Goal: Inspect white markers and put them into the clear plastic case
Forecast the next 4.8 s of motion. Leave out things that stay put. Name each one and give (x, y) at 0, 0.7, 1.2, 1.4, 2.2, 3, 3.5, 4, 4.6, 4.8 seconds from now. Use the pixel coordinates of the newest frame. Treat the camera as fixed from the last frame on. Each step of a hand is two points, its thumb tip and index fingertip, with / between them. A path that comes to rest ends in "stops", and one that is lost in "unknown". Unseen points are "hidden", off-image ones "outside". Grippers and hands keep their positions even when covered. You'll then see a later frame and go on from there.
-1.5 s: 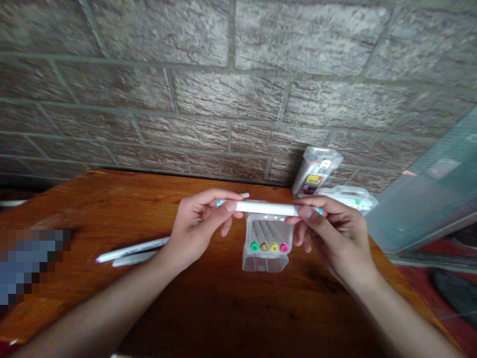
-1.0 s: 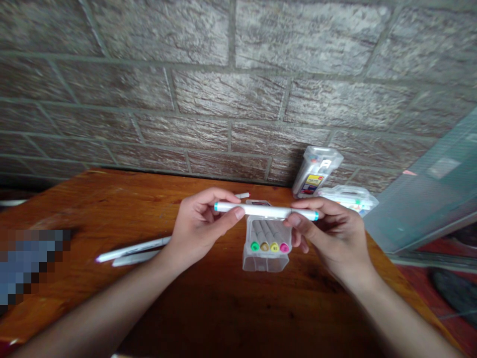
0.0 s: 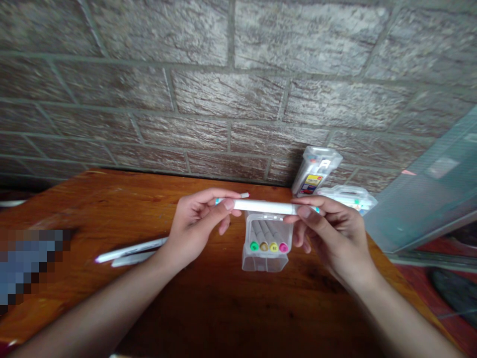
left hand: (236, 203)/(241, 197) (228, 192)/(234, 189) (222, 193)/(232, 186) (221, 193)/(233, 185) (220, 193)/(232, 186) (234, 201)/(238, 193) (245, 210)/(240, 204) (241, 207)/(238, 202) (248, 211)/(241, 207) (248, 210)/(242, 207)
right hand: (297, 208)/(293, 202) (307, 200)/(299, 197) (312, 198)/(301, 194) (312, 198)/(301, 194) (314, 198)/(301, 195) (301, 206)/(302, 204) (289, 216)/(302, 210) (292, 212)/(301, 209) stops

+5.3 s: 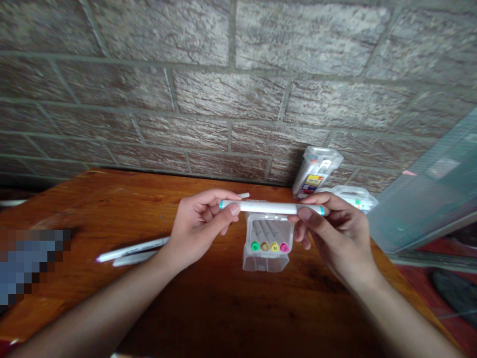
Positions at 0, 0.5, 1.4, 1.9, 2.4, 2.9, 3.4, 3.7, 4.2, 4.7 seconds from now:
left hand: (243, 206)/(242, 203) (234, 199)/(241, 196) (225, 194)/(237, 186) (223, 193)/(237, 185) (225, 192)/(237, 188) (232, 196)/(238, 192) (244, 206)/(237, 206) (251, 214)/(238, 210) (248, 210)/(239, 207) (245, 210)/(237, 208)
right hand: (299, 210)/(302, 208) (304, 207)/(302, 202) (316, 202)/(302, 191) (317, 202)/(301, 192) (318, 199)/(303, 193) (315, 197)/(305, 202) (296, 211)/(300, 207) (290, 217)/(301, 213) (293, 213)/(295, 208) (295, 213)/(294, 208)

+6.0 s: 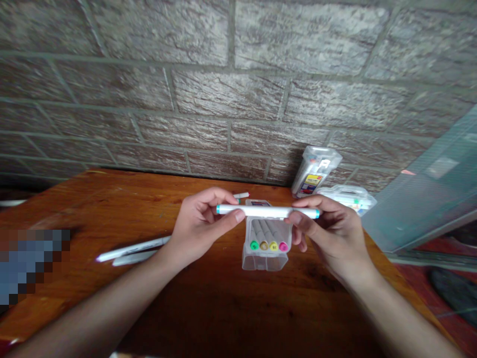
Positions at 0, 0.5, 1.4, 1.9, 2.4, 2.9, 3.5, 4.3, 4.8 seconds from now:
white marker with turquoise ends: (268, 212) (268, 210) (269, 202) (268, 201) (268, 201) (268, 201) (268, 201) (269, 209) (268, 210)
left hand: (247, 212)/(239, 210) (243, 208)/(238, 206) (229, 195)/(237, 193) (224, 195)/(235, 192) (223, 195)/(235, 191) (223, 193)/(234, 188) (232, 198)/(238, 190) (247, 211)/(239, 206) (245, 210)/(238, 206)
right hand: (289, 214)/(291, 207) (294, 210)/(292, 206) (310, 202)/(297, 194) (314, 201)/(295, 194) (316, 202)/(294, 193) (315, 202)/(298, 195) (308, 202)/(299, 197) (291, 212)/(297, 206) (293, 212)/(297, 206)

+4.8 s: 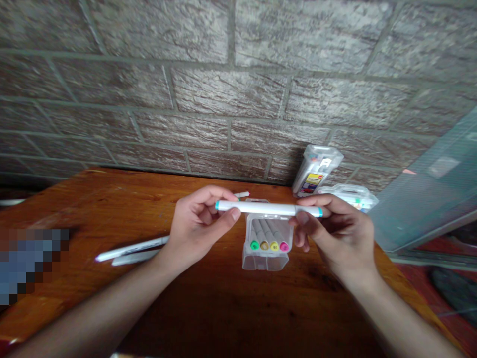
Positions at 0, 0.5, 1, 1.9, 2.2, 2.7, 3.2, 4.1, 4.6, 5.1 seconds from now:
white marker with turquoise ends: (269, 209) (269, 209) (270, 209) (269, 209) (269, 211) (268, 208) (268, 207) (268, 200) stops
left hand: (245, 209)/(238, 205) (248, 211)/(239, 206) (247, 211)/(238, 206) (249, 211)/(238, 206) (251, 213)/(239, 208) (244, 207)/(238, 203) (241, 204)/(238, 201) (227, 191)/(236, 187) (222, 190)/(235, 184) (220, 189)/(236, 184)
right hand: (294, 211)/(298, 205) (292, 213)/(297, 207) (294, 212)/(298, 207) (290, 215)/(297, 207) (287, 217)/(297, 210) (291, 214)/(295, 208) (297, 209)/(297, 206) (312, 201)/(299, 194) (317, 200)/(302, 195) (319, 199)/(300, 191)

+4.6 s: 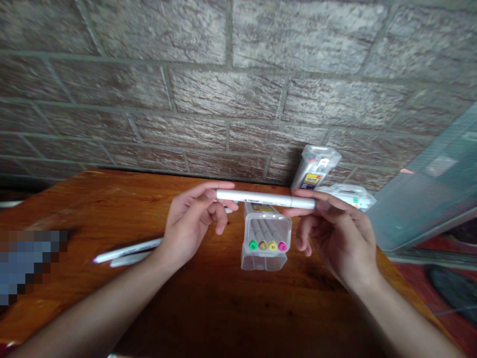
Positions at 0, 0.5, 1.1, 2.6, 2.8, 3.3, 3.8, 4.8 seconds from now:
white marker with turquoise ends: (265, 199) (266, 199) (268, 199) (267, 208) (268, 208) (265, 211) (265, 212) (267, 208)
left hand: (220, 191)/(233, 184) (218, 190)/(234, 185) (220, 190)/(234, 186) (240, 207)/(238, 202) (235, 206)/(238, 199) (244, 209)/(237, 205) (245, 211)/(235, 207) (240, 208)/(239, 201)
right hand: (315, 200)/(299, 195) (316, 199)/(298, 191) (317, 197)/(298, 192) (297, 209)/(290, 201) (300, 209)/(292, 202) (291, 215)/(289, 205) (288, 217)/(287, 208) (294, 210)/(290, 203)

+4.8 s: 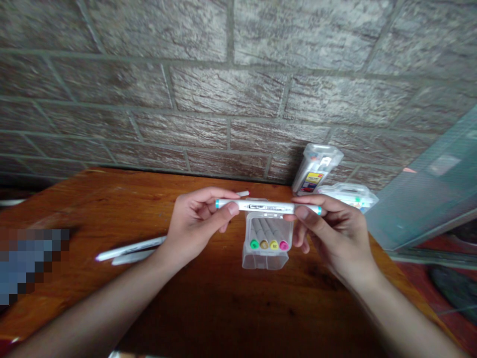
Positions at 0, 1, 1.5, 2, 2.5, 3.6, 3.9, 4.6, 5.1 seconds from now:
left hand: (241, 206)/(241, 200) (249, 211)/(240, 207) (248, 210)/(241, 206) (246, 210)/(241, 206) (248, 209)/(241, 205) (251, 211)/(241, 206) (249, 211)/(241, 205) (247, 207)/(239, 204) (245, 206)/(241, 202)
right hand: (296, 209)/(292, 202) (286, 216)/(292, 208) (290, 213)/(293, 206) (287, 216)/(292, 209) (292, 213)/(294, 207) stops

